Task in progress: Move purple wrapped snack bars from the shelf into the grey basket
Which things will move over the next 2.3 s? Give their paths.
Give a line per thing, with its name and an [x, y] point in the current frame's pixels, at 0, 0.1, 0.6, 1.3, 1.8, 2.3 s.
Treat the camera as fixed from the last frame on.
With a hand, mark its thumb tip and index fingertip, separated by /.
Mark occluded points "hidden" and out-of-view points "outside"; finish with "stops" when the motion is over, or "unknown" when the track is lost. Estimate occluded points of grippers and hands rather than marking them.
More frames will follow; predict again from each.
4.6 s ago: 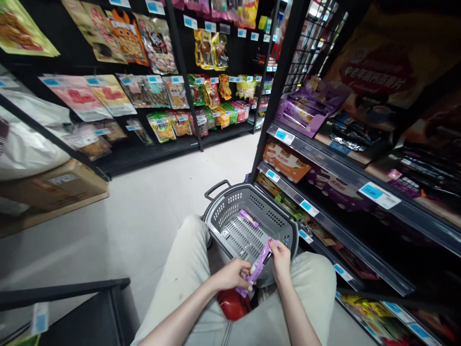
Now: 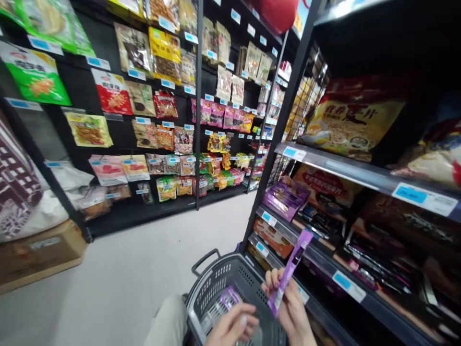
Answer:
purple wrapped snack bar: [290, 272] [285, 300] hidden hidden hidden hidden
right hand: [283, 278]/[278, 282] [277, 310]/[272, 315] outside/[309, 324] outside outside outside

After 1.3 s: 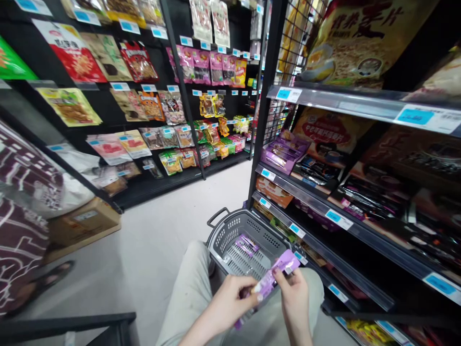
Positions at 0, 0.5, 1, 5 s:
purple wrapped snack bar: [268, 283] [264, 299] [259, 272] hidden
left hand: [260, 297]/[259, 304] [261, 320]/[255, 324] [255, 282]/[262, 281] unknown
right hand: [275, 266]/[277, 262] [280, 259]/[284, 277] [250, 278]/[251, 271] [279, 157]/[280, 157]

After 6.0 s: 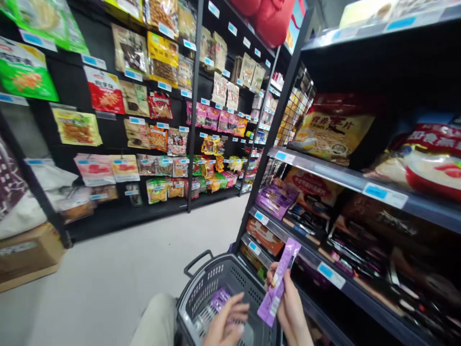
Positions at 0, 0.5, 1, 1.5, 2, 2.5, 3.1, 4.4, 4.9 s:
right hand: [284, 268]/[271, 267] [259, 334]/[258, 322] [248, 324]/[244, 332] [248, 324]/[245, 328] outside/[219, 338] [240, 330]/[237, 329] outside [275, 215]/[276, 211] [278, 207]/[277, 206]

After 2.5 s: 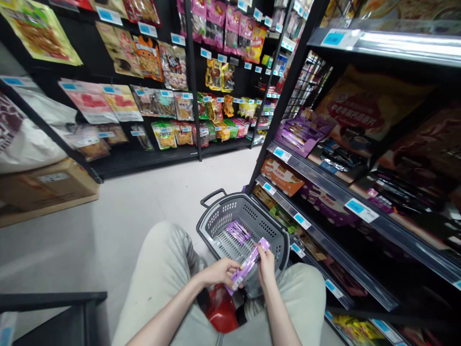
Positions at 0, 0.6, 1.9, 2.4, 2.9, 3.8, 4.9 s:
left hand: [237, 294]/[246, 278] [241, 278]/[242, 277] unknown
right hand: [257, 245]/[254, 245] [245, 258]/[240, 257] [302, 147]/[304, 143] [305, 140]/[303, 142] [298, 153]/[300, 152] [259, 250]/[259, 248] [241, 255]/[241, 256]

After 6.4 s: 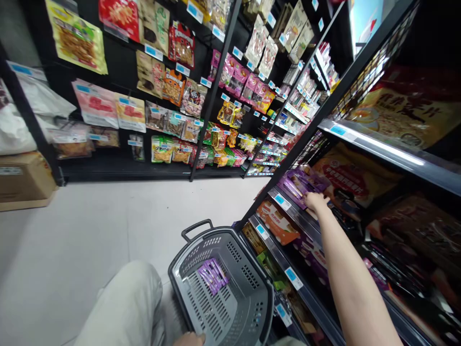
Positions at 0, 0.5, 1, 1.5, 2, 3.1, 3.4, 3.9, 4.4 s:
right hand: [304, 197]/[305, 197] [323, 199]/[322, 199] [249, 329]/[245, 324] [246, 318]/[247, 305] [248, 320]/[248, 310] unknown

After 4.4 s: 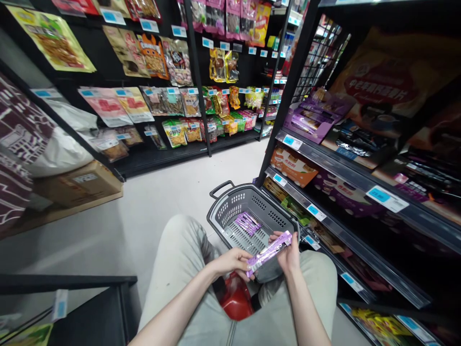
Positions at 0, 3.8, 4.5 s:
right hand: [293, 231]/[276, 234] [332, 161]/[335, 154] [273, 232]/[275, 224]

